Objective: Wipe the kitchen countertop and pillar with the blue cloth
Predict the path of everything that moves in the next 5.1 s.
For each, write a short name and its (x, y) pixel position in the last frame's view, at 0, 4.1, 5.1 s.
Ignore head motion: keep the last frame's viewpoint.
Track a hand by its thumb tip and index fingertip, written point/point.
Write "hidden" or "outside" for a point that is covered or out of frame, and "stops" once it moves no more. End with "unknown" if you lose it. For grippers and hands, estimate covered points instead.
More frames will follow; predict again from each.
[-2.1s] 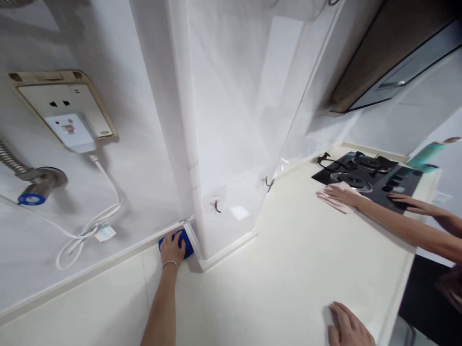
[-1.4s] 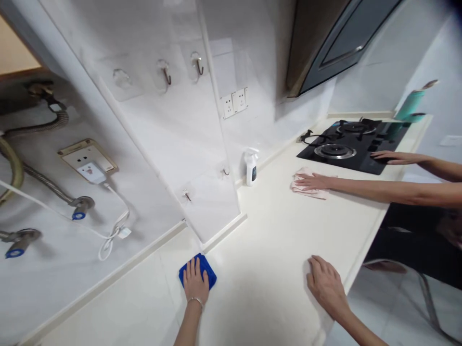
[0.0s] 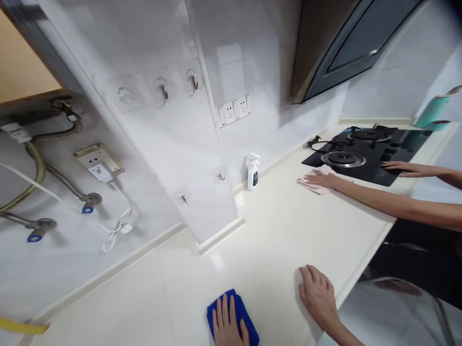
blue cloth: (232, 320) (266, 258) (241, 274)
right hand: (306, 285)/(301, 271) (257, 267)/(249, 250) (315, 279)/(298, 263)

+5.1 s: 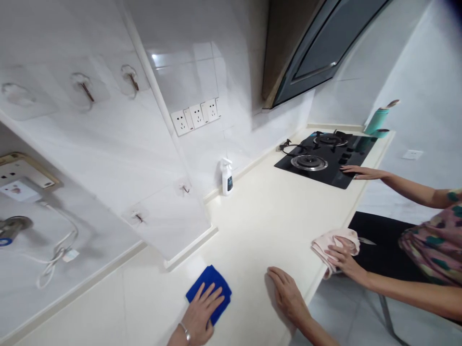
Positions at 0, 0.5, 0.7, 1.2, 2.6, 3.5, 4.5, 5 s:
blue cloth: (209, 294) (207, 299) (208, 292) (206, 260) (165, 303) (151, 294) (148, 262) (154, 304)
left hand: (206, 326)/(226, 298) (222, 292)/(208, 278) (224, 286)/(210, 269) (219, 259)/(215, 246) (180, 294)/(176, 279) (160, 283)/(155, 272) (156, 254)/(157, 247) (163, 295)/(165, 282)

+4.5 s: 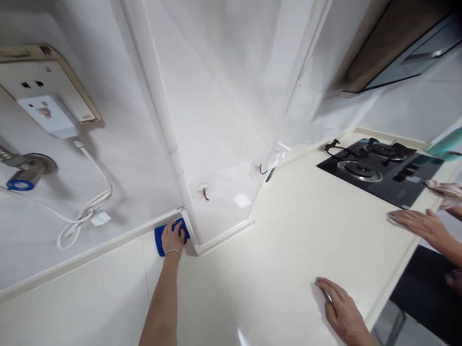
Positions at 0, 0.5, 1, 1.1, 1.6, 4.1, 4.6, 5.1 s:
blue cloth: (172, 236) (182, 284) (274, 294) (292, 289) (297, 293) (246, 195) (270, 223) (275, 240)
left hand: (181, 229)/(181, 222) (192, 276)/(193, 263) (291, 297)/(283, 273) (314, 300)/(304, 274) (224, 297)/(209, 283) unknown
right hand: (329, 304)/(318, 285) (329, 302)/(317, 283) (329, 301)/(314, 282) (334, 300)/(319, 280) (296, 308)/(278, 284) (241, 200)/(235, 193) (264, 228)/(256, 216) (267, 246)/(259, 230)

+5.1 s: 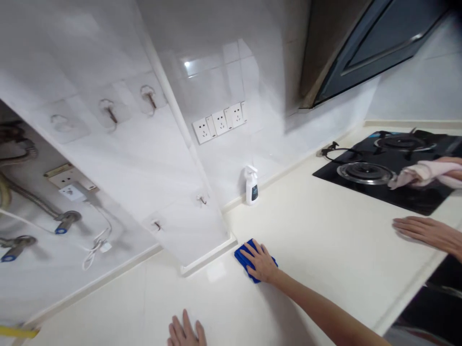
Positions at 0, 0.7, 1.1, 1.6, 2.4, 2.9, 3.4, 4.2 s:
blue cloth: (255, 260) (209, 296) (222, 325) (226, 329) (209, 315) (228, 274) (233, 262) (234, 256)
right hand: (247, 267)/(240, 251) (203, 315)/(196, 288) (233, 313)/(230, 296) (239, 314)/(232, 306) (292, 319)/(281, 297) (293, 320)/(280, 295) stops

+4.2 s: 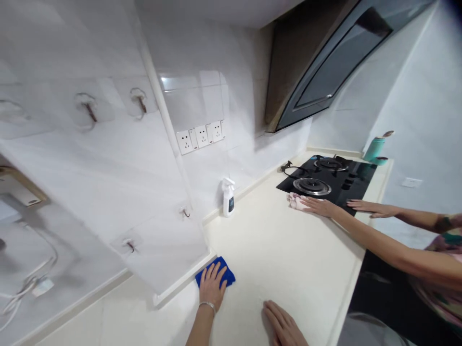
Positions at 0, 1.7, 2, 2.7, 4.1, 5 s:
blue cloth: (215, 276) (139, 301) (138, 286) (139, 321) (145, 277) outside
left hand: (223, 281)/(226, 267) (148, 302)/(154, 287) (147, 285)/(152, 273) (152, 323)/(152, 305) (148, 286)/(148, 270) (165, 339)/(160, 317)

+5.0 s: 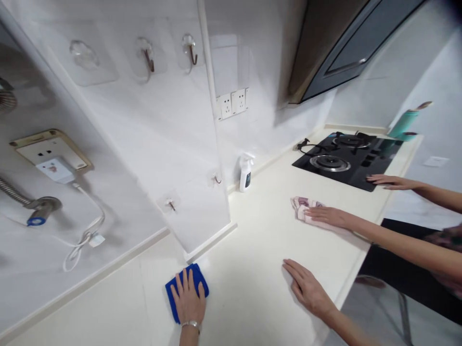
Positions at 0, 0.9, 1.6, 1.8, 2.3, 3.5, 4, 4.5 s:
blue cloth: (187, 291) (255, 303) (220, 295) (223, 268) (241, 238) (259, 312) (260, 315) (254, 306)
left hand: (197, 283)/(190, 269) (266, 315)/(263, 285) (233, 290)/(222, 272) (234, 264)/(225, 250) (251, 235)/(243, 224) outside/(211, 337) (241, 328)/(236, 314) (225, 312)/(222, 308)
right hand: (295, 280)/(283, 265) (296, 280)/(283, 263) (297, 282)/(284, 263) (297, 282)/(284, 263) (298, 283)/(283, 262) (268, 340)/(250, 319) (270, 300)/(263, 298) (281, 280)/(274, 284)

